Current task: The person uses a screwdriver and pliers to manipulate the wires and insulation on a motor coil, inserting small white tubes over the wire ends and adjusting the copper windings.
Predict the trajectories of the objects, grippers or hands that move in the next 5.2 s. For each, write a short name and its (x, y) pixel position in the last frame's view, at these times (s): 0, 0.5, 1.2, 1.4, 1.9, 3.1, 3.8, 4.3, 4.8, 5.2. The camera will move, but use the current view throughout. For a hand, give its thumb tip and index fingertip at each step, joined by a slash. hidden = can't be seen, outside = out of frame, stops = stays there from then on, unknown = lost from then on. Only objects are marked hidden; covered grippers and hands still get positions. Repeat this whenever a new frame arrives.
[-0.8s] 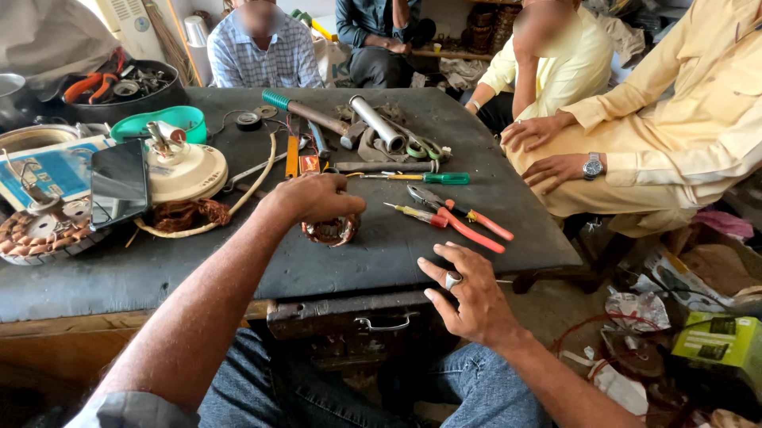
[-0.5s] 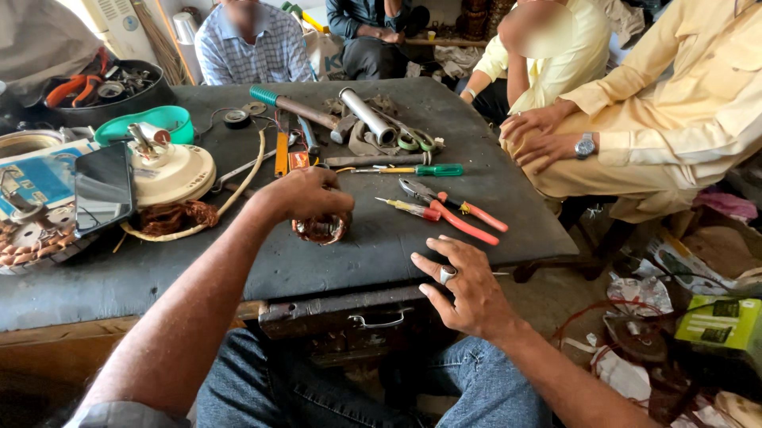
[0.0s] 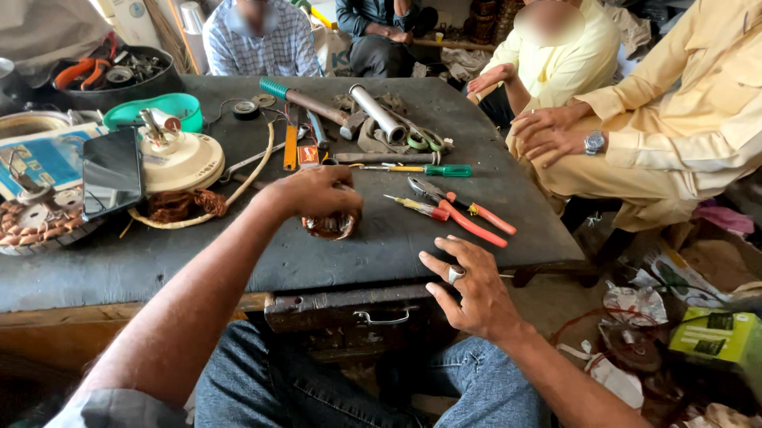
copper-wound motor stator coil: (330, 221) (332, 223) (334, 230) (335, 227) (332, 229) (340, 223) (351, 222) stops
small tester screwdriver with red cap: (418, 207) (418, 207) (418, 207) (418, 207) (418, 207) (418, 207) (431, 220) (369, 244) (361, 234) (367, 235)
left hand: (357, 209)/(349, 189) (360, 213)/(344, 203) (367, 226)/(352, 221) (357, 226)/(367, 219) (362, 226)/(360, 219) (351, 196)/(354, 210) (365, 191)/(362, 206) (362, 196)/(361, 216) (362, 199)/(362, 216) (365, 199)/(352, 219)
right hand: (430, 289)/(423, 257) (432, 286)/(424, 257) (437, 289)/(430, 264) (437, 288)/(430, 262) (444, 286)/(448, 243) (426, 242)/(435, 207) (444, 227)/(440, 219) (364, 249)/(367, 234) (358, 240)/(369, 245) (367, 245)/(370, 240)

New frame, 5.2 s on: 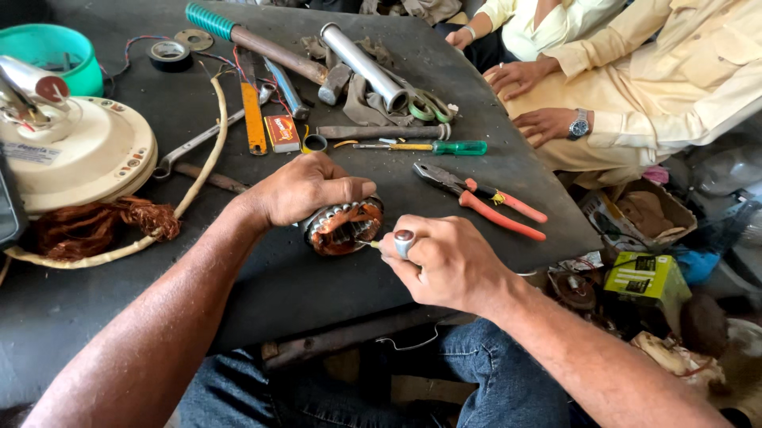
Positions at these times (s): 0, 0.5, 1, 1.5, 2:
copper-wound motor stator coil: (343, 226) (339, 218) (333, 210) (336, 213) (331, 221)
small tester screwdriver with red cap: (388, 248) (380, 245) (375, 254) (364, 233) (388, 229)
left hand: (368, 190)/(344, 213) (355, 185)/(347, 206) (344, 163)/(338, 191) (349, 172)/(344, 190) (355, 177)/(360, 195)
right hand: (385, 259)/(392, 254) (375, 252)/(385, 250) (360, 260)/(380, 252) (346, 241)/(348, 236) (388, 247)/(397, 238)

